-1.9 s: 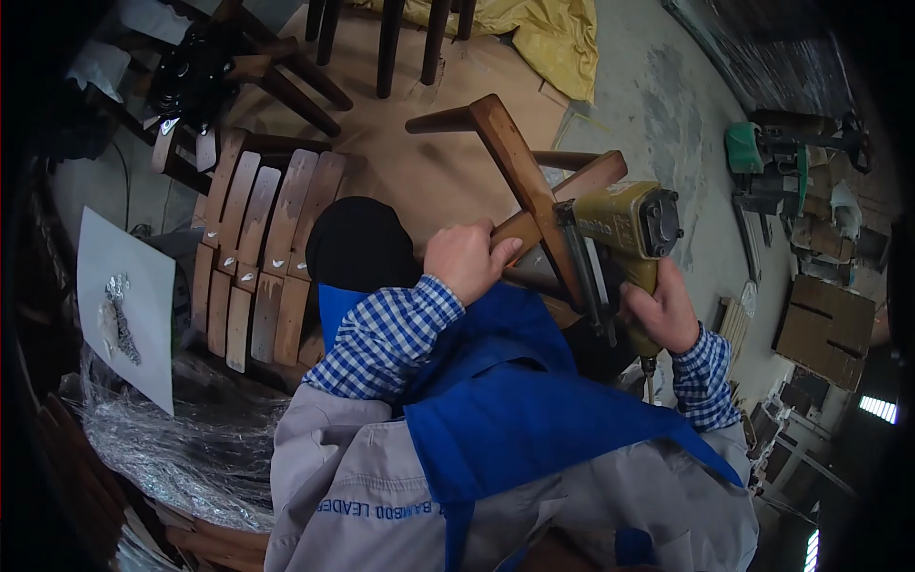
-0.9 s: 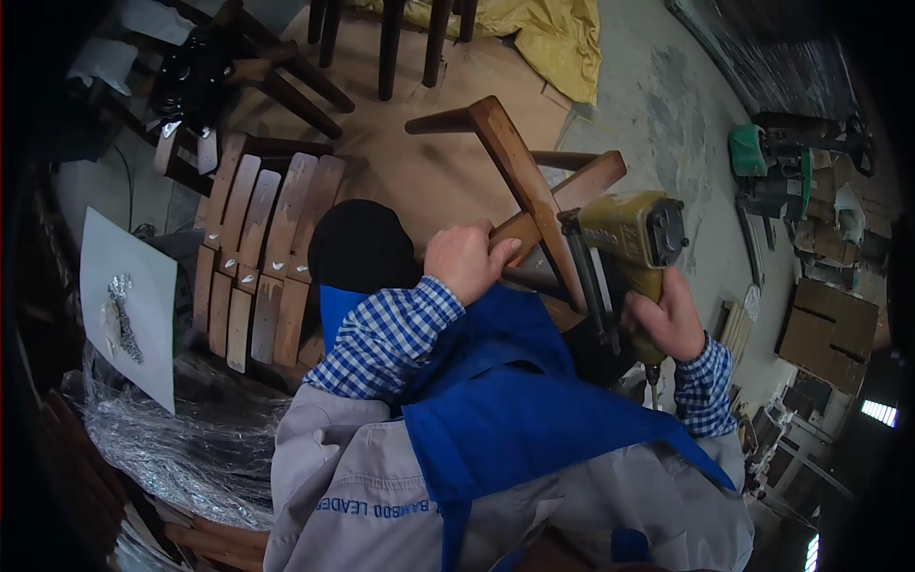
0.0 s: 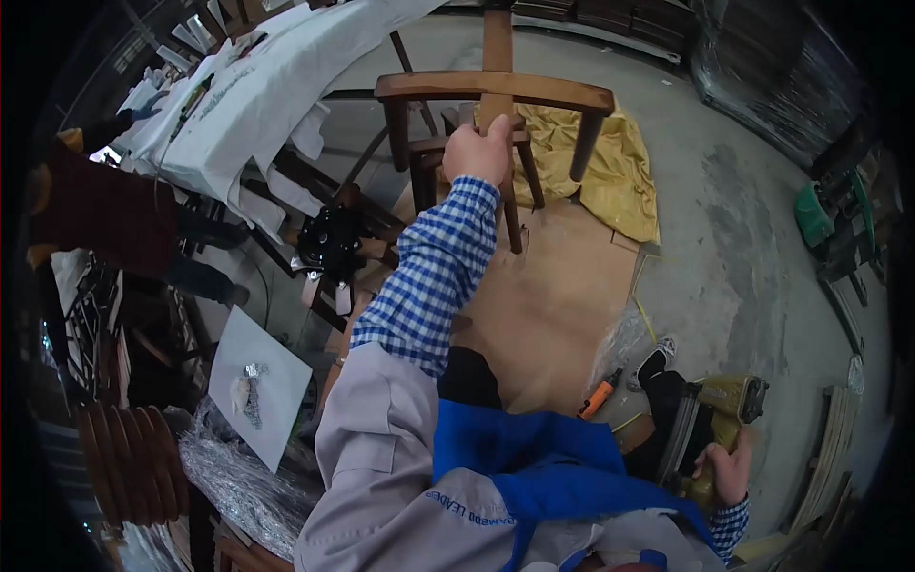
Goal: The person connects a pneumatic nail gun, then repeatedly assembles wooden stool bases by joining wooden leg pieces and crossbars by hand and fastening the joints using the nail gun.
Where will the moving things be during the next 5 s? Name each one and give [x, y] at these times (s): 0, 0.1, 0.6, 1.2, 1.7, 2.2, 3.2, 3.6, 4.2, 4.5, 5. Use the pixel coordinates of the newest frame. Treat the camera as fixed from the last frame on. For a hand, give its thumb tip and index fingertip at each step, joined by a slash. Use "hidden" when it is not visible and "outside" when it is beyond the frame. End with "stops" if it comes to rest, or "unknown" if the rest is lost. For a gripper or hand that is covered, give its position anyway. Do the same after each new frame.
gold pneumatic nail gun: [718, 415] [716, 411] [699, 371] [658, 368] hidden hidden hidden hidden hidden hidden hidden
cross-shaped wooden stool base: [496, 89] [482, 82] [459, 98] [469, 138] stops
U-shaped wooden leg piece: hidden hidden hidden hidden hidden outside outside outside [702, 296] [743, 292] [737, 332]
wooden leg piece with glued notch: [409, 390] [409, 390] [409, 390] [409, 390] [409, 390] [409, 390] [409, 390] [409, 390] [401, 395] [443, 401] [453, 335]
left hand: [501, 119]/[481, 136] [492, 103]/[473, 121] [455, 104]/[440, 117] [385, 238]/[377, 224] [399, 455]/[379, 440] outside outside outside [408, 453]/[388, 436] [424, 449]/[416, 438] [447, 402]/[425, 386]
right hand: [715, 446]/[726, 421] [711, 440]/[723, 416] [692, 401]/[703, 376] [656, 399]/[660, 377] [554, 410]/[551, 404] [519, 423]/[514, 420] [550, 381]/[544, 377] [434, 556]/outside [718, 398]/[736, 370] [736, 401]/[747, 381] [734, 427]/[754, 399]

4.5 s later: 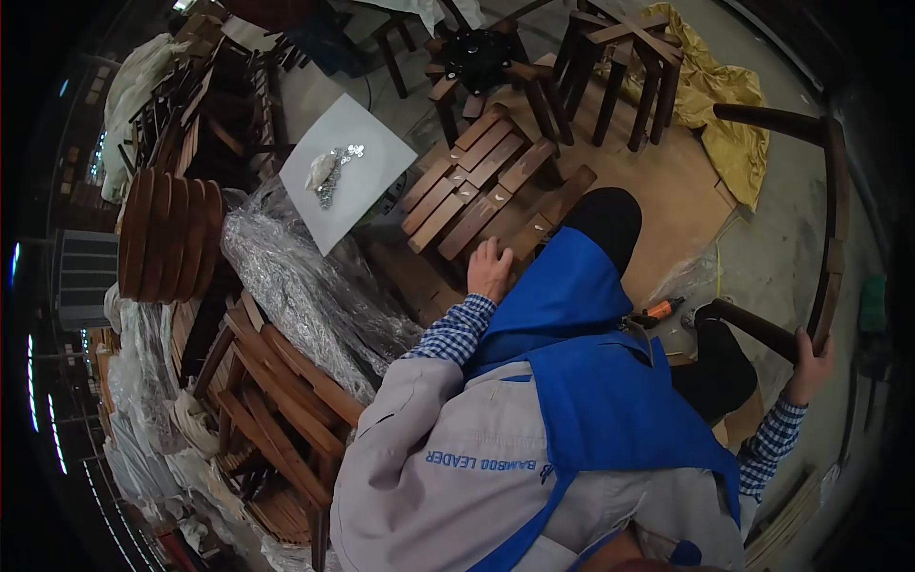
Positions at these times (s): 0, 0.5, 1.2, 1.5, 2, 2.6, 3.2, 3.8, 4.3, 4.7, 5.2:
U-shaped wooden leg piece: [833, 236] [825, 256] [796, 206] [782, 229] [785, 242] [787, 230] [762, 79] [608, 121] [421, 301] [142, 540] [232, 526]
wooden leg piece with glued notch: [540, 226] [593, 150] [756, 181] [780, 218] [735, 228] [675, 228] [649, 201] [606, 196] [600, 359] [600, 359] [670, 257]
left hand: [507, 262]/[506, 246] [577, 196]/[558, 176] [719, 211]/[715, 166] [743, 252]/[732, 215] [701, 263]/[686, 229] [654, 266]/[632, 242] [640, 243]/[625, 227] [623, 278]/[620, 239] [281, 378]/[267, 379] [150, 507]/[144, 524] [264, 551]/[263, 556]
right hand: [807, 328]/[816, 320] [806, 342]/[824, 329] [795, 317]/[818, 299] [781, 328]/[802, 310] [777, 336]/[793, 321] [769, 313]/[782, 303] [776, 306]/[805, 278] [713, 266]/[727, 229] [606, 262]/[591, 250] [654, 174]/[657, 138] [690, 258]/[691, 255]

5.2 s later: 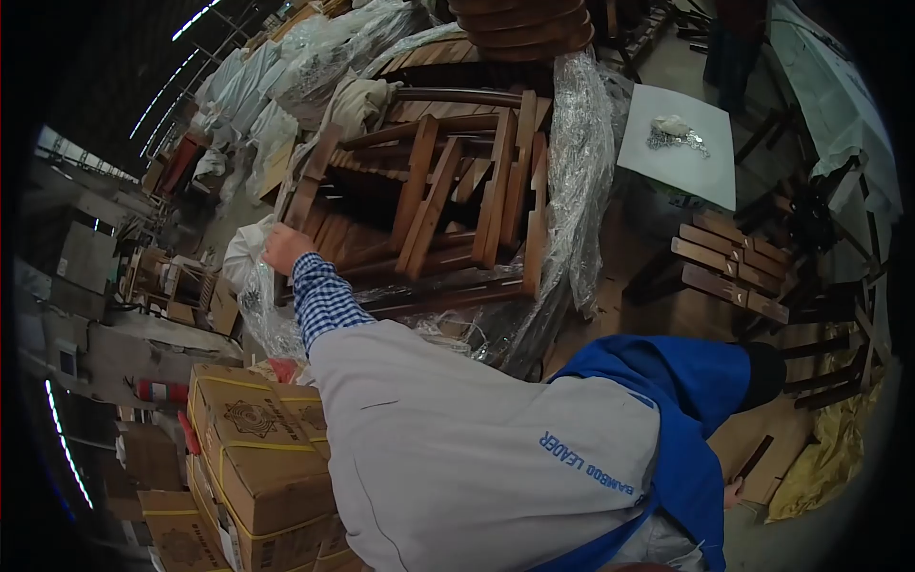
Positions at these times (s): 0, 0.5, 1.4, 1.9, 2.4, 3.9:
U-shaped wooden leg piece: [310, 183] [392, 158] hidden hidden hidden [371, 197]
wooden leg piece with glued notch: [752, 460] [743, 476] [672, 506] [732, 525] [803, 439] [777, 461]
left hand: [284, 231]/[277, 232] [371, 179]/[342, 186] [765, 222]/[782, 194] [719, 193]/[743, 173] [480, 134]/[463, 121] [550, 209]/[527, 200]
right hand: [743, 480]/[742, 480] [703, 498]/[706, 498] [654, 492]/[649, 487] [703, 510]/[699, 519] [727, 458]/[727, 469] [736, 457]/[736, 464]

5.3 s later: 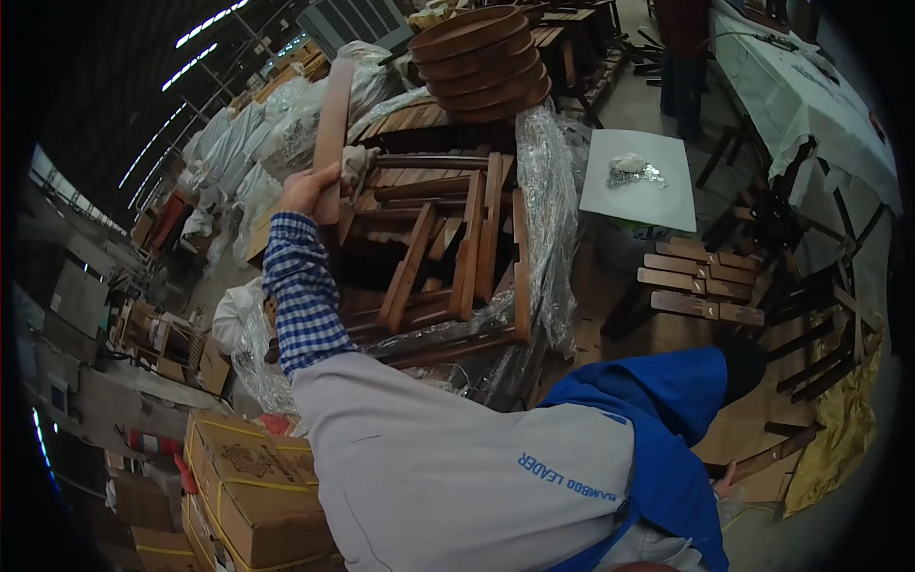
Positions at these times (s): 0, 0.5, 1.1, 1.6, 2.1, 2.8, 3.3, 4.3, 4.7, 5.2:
gold pneumatic nail gun: hidden hidden hidden hidden hidden hidden hidden [689, 473] [670, 429] [725, 480]
wooden leg piece with glued notch: [772, 455] [805, 480] hidden [820, 511] [810, 484] [797, 487] [775, 472] [810, 433] [809, 430] [812, 415]
U-shaped wooden leg piece: [332, 136] hidden hidden hidden [831, 488] [816, 476] [812, 484] [815, 437] [814, 425] [812, 404]
left hand: [337, 164]/[341, 174] outside unknown
right hand: [736, 460]/[740, 466] [746, 507]/[759, 503] outside outside/[764, 562] [749, 560]/[768, 540] [750, 546]/[765, 531] [816, 477]/[814, 473] [680, 475]/[678, 482] [657, 457]/[654, 461] [696, 494]/[710, 487]

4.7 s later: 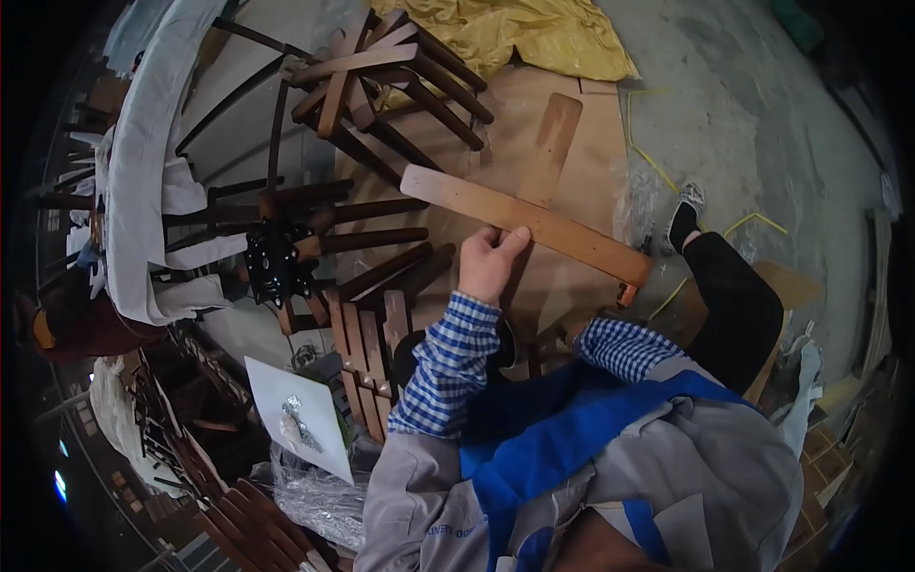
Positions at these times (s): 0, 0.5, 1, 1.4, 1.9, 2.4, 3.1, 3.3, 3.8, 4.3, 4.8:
gold pneumatic nail gun: [550, 343] [627, 299] [707, 312] [643, 290] [638, 290] [634, 293] [658, 291] [662, 288] [666, 283] [743, 276] [709, 256]
wooden leg piece with glued notch: [535, 196] [482, 212] [451, 245] [520, 281] [537, 287] [537, 283] [547, 284] [549, 283] [549, 283] [562, 147] [544, 27]
U-shaped wooden leg piece: [526, 222] [504, 220] [494, 225] [542, 258] [556, 260] [555, 257] [569, 265] [570, 264] [573, 271] [566, 158] [544, 53]
left hand: [524, 228]/[521, 226] [497, 233]/[491, 232] [484, 249]/[480, 247] [532, 283]/[502, 267] [527, 284]/[514, 268] [526, 284]/[513, 269] [533, 283]/[519, 267] [534, 284]/[521, 267] [532, 283]/[519, 264] [564, 159]/[528, 150] [544, 51]/[511, 56]
right hand: [585, 333]/[590, 328] [630, 330]/[620, 289] [682, 414]/[685, 357] [627, 397]/[618, 322] [619, 393]/[612, 323] [613, 388]/[606, 321] [629, 384]/[624, 332] [633, 381]/[627, 335] [639, 376]/[636, 321] [730, 347]/[737, 297] [708, 290]/[709, 243]

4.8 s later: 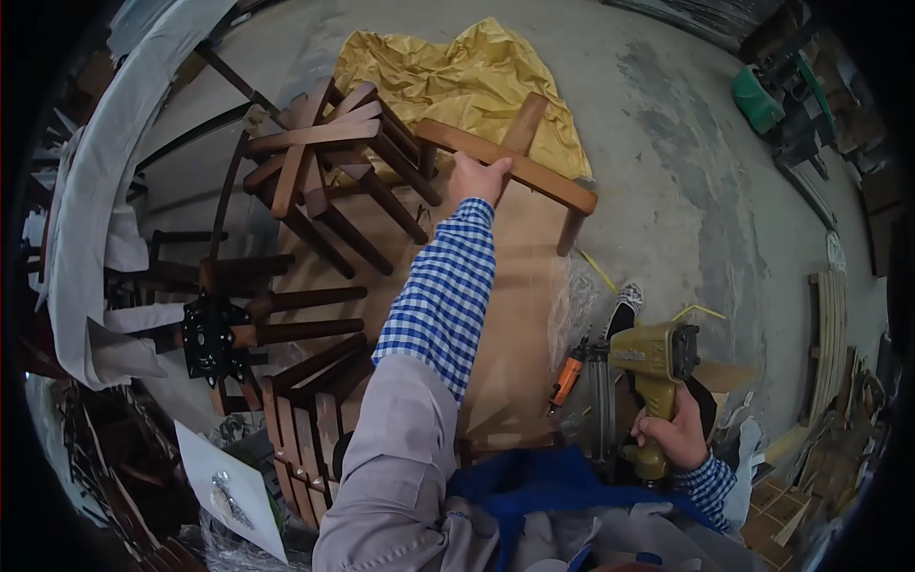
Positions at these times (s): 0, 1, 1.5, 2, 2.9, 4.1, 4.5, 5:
gold pneumatic nail gun: [648, 376] [528, 381] hidden hidden [555, 428] stops
wooden leg piece with glued notch: [516, 146] [490, 162] stops
U-shaped wooden leg piece: [508, 163] [529, 124] stops
U-shaped wooden leg piece: hidden outside outside outside hidden [528, 447] [601, 490] [450, 490]
wooden leg piece with glued notch: [330, 446] [330, 446] [330, 446] [330, 446] [330, 446] [347, 403] [446, 369] [445, 377]
left hand: [508, 164]/[473, 163] outside outside outside unknown
right hand: [645, 424]/[649, 379] [543, 399]/[536, 385] [502, 445]/[496, 429] [514, 423]/[510, 407] unknown

